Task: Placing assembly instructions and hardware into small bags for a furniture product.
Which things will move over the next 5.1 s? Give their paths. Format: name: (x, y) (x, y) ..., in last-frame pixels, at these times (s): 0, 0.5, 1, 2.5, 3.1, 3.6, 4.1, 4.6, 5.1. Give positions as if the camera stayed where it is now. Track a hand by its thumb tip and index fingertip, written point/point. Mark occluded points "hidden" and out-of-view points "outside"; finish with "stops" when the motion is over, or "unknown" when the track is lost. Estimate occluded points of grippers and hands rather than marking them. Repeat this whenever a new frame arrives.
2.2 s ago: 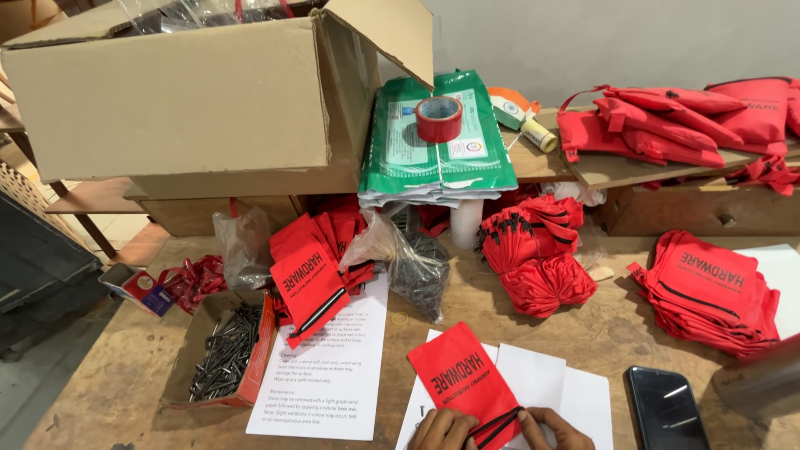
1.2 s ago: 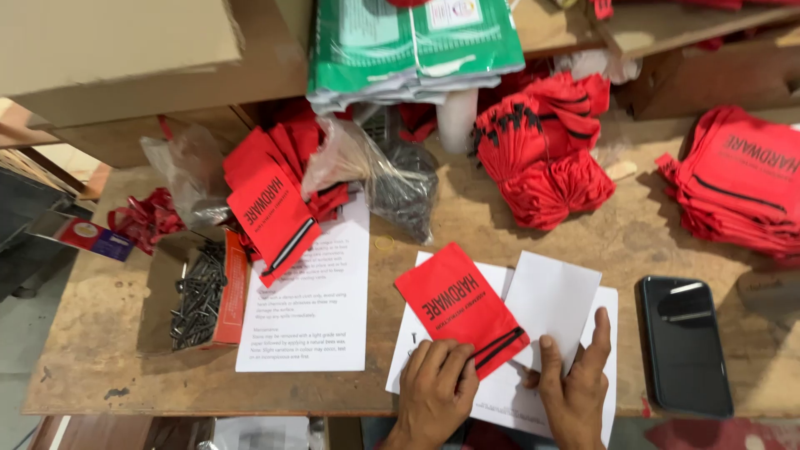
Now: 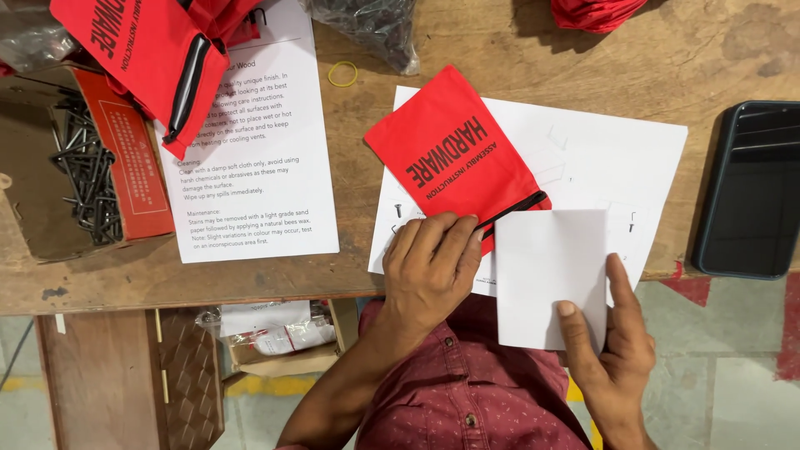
red HARDWARE zip pouch: (455, 156) (456, 160) (452, 158) (472, 164) (475, 195) (463, 214) (309, 171) (112, 51) (112, 51)
folded white paper: (551, 278) (522, 279) (516, 281) (527, 281) (540, 273) hidden hidden hidden hidden
left hand: (477, 231)/(471, 217) (482, 239)/(476, 225) (497, 232)/(490, 212) (502, 251)/(524, 225) (515, 283)/(532, 255) (526, 320)/(540, 297) (327, 251)/(293, 193) (331, 252)/(291, 201) (294, 241)/(290, 232)
right hand: (571, 307)/(616, 261) (538, 303)/(569, 250) (536, 298)/(559, 248) (547, 311)/(544, 288) (528, 300)/(535, 282) (538, 275)/(546, 258) (448, 283)/(455, 238) (434, 270)/(432, 241) (473, 284)/(462, 256)

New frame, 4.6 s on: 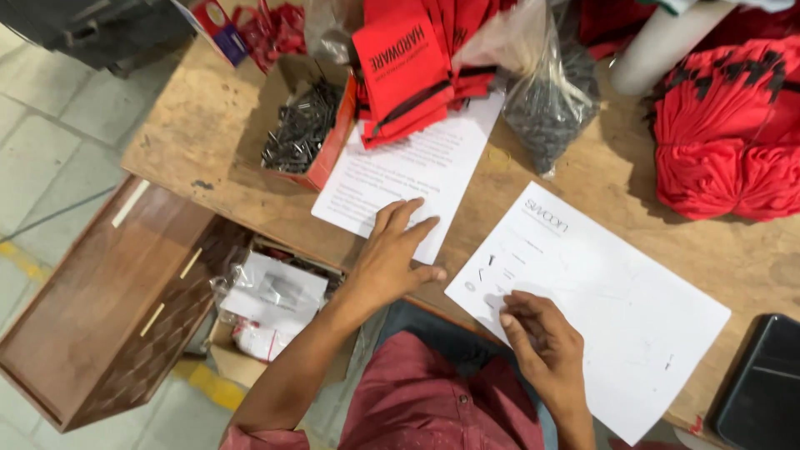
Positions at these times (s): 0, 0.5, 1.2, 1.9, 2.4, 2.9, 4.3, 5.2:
Swoon assembly instruction sheet: (590, 304) (590, 304) (583, 281) (560, 271) (622, 268) (544, 286) (565, 357) (582, 314)
wood care text sheet: (406, 175) (406, 175) (389, 180) (412, 215) (493, 248) (484, 197) hidden hidden
left hand: (438, 265)/(433, 214) (417, 243)/(417, 236) (393, 231)/(385, 228) (404, 300)/(432, 286) (444, 329)/(464, 326) (444, 313)/(451, 305) (431, 286)/(419, 264) (454, 258)/(444, 239)
right hand: (510, 318)/(516, 295) (532, 347)/(535, 319) (547, 309)/(548, 310) (612, 308)/(609, 307) (587, 363)/(582, 354) (516, 353)/(525, 345) (679, 338)/(708, 327) (649, 305)/(674, 285)

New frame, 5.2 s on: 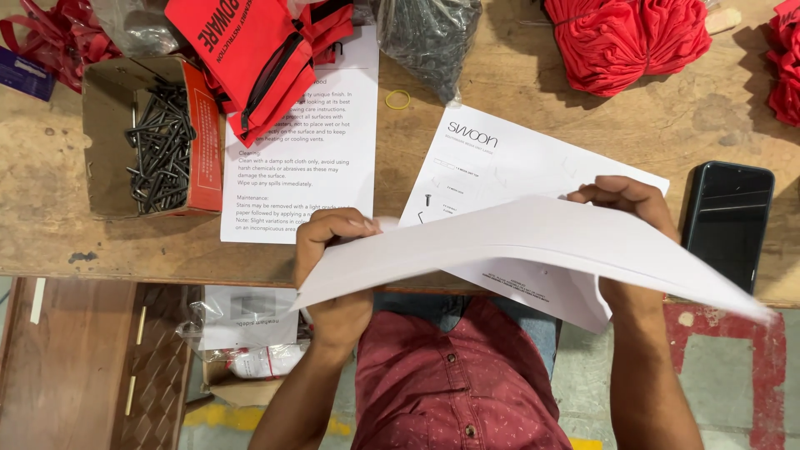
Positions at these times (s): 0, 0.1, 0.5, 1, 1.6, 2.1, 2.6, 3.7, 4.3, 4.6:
Swoon assembly instruction sheet: (525, 250) (523, 243) (475, 195) (486, 206) (487, 207) (471, 218) (464, 223) (472, 217) stops
left hand: (374, 242)/(355, 227) (368, 242)/(351, 223) (352, 197)/(341, 169) (356, 201)/(354, 176) (357, 202)/(359, 188) (377, 201)/(377, 186) (390, 198)/(384, 175) (391, 189)/(388, 173) (391, 191)/(388, 175) (386, 185)/(386, 172)
right hand: (589, 214)/(608, 183) (608, 210)/(627, 180) (588, 198)/(604, 172) (591, 209)/(602, 179) (608, 208)/(622, 178) (547, 242)/(545, 212) (536, 283)/(478, 255) (457, 200)/(463, 137) (534, 256)/(531, 221) (565, 259)/(569, 234)

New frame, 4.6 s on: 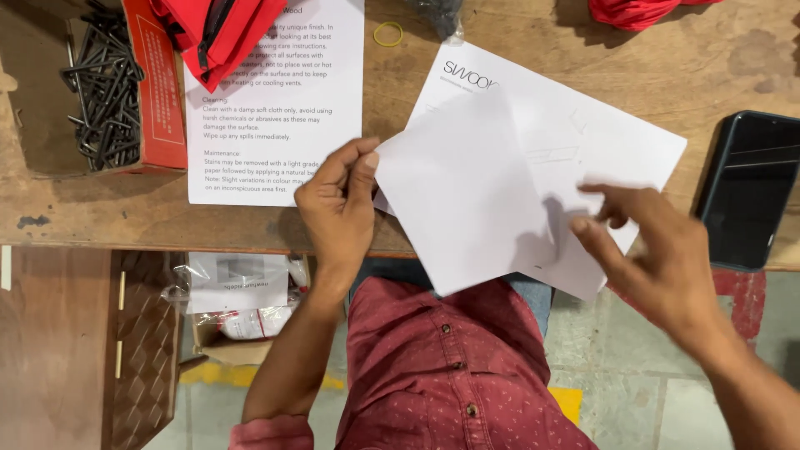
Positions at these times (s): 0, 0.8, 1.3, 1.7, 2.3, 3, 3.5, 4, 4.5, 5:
Swoon assembly instruction sheet: (465, 185) (470, 126) (476, 139) (480, 137) (482, 132) (474, 126) (494, 156) (480, 146) (478, 165) (482, 168)
left hand: (372, 154)/(371, 138) (520, 243)/(503, 190) (466, 240)/(463, 215) (470, 240)/(467, 218) (492, 230)/(475, 213) (487, 201)/(539, 154) (459, 107)/(504, 55) (467, 95)/(502, 66) (410, 153)/(417, 134) (419, 161)/(426, 141)
right hand: (573, 229)/(578, 201) (541, 181)/(536, 158) (527, 193)/(486, 163) (523, 193)/(481, 161) (536, 194)/(526, 136) (570, 214)/(550, 184) (560, 224)/(553, 178) (508, 188)/(544, 176) outside/(768, 1) outside

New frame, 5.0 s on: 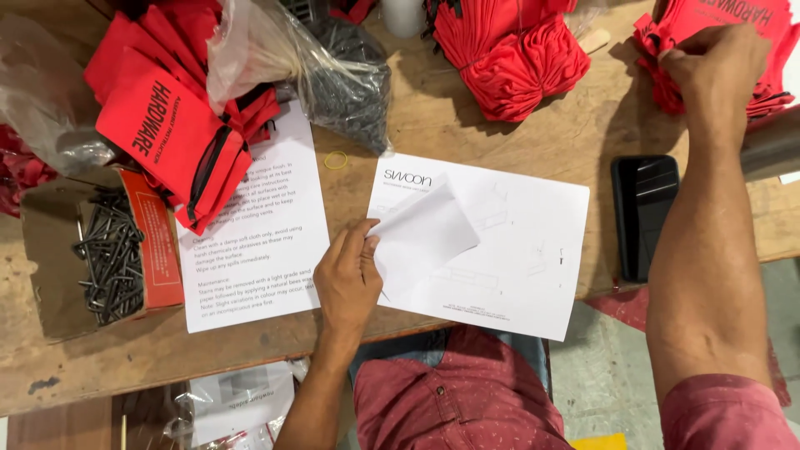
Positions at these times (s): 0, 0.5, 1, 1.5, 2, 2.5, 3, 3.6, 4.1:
Swoon assembly instruction sheet: (422, 235) (429, 231) (424, 241) (432, 229) (341, 213) (411, 237) (559, 190) (509, 242) (509, 242)
red HARDWARE zip pouch: (725, 27) (756, 2) (754, 1) outside (441, 183) (428, 218) (419, 200) (435, 217) (416, 235)
left hand: (371, 239)/(372, 222) (375, 237)/(377, 218) (366, 240)/(367, 222) (377, 233)/(376, 216) (301, 236)/(292, 221) (341, 240)/(342, 223) (489, 270)/(480, 231) (485, 279)/(478, 250) (481, 272)/(475, 252)
right hand: (676, 64)/(688, 59) (674, 36)/(693, 12) (697, 22)/(698, 22) outside (464, 230)/(461, 223) (477, 237)/(491, 181) (558, 227)/(571, 187) (507, 267)/(500, 255) (499, 271)/(495, 259)

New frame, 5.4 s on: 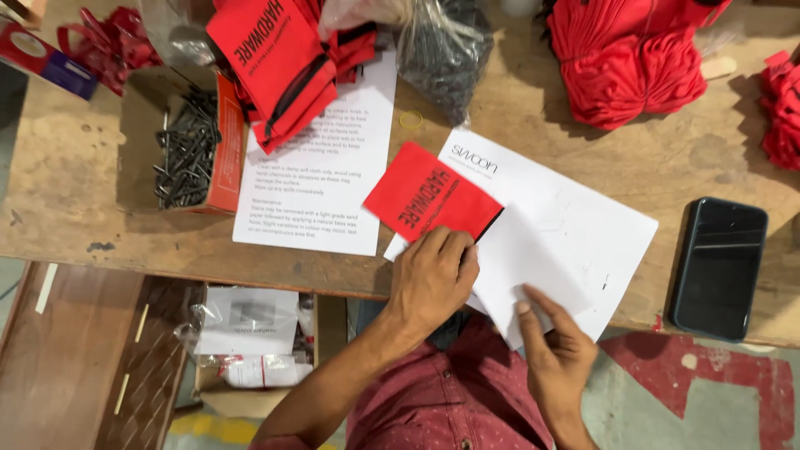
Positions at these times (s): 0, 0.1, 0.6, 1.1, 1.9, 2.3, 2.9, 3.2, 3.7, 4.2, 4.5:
Swoon assembly instruction sheet: (531, 273) (524, 280) (513, 281) (511, 287) (549, 254) (543, 245) hidden hidden hidden hidden hidden
red HARDWARE zip pouch: (431, 200) (435, 199) (430, 180) (454, 181) (490, 172) (482, 170) (469, 166) (501, 209) (507, 214) (310, 85) (297, 84)
left hand: (474, 249)/(466, 248) (477, 247)/(468, 243) (495, 213)/(495, 202) (481, 247)/(501, 226) (498, 258)/(511, 240) (508, 252)/(530, 233) (502, 248)/(507, 217) (495, 293)/(510, 272) (489, 301)/(465, 249) (318, 147)/(271, 102) (395, 244)/(379, 192)
right hand: (524, 309)/(530, 288) (516, 313)/(518, 291) (507, 314)/(503, 289) (503, 311)/(501, 284) (554, 272)/(569, 254) (563, 224)/(528, 206) unknown

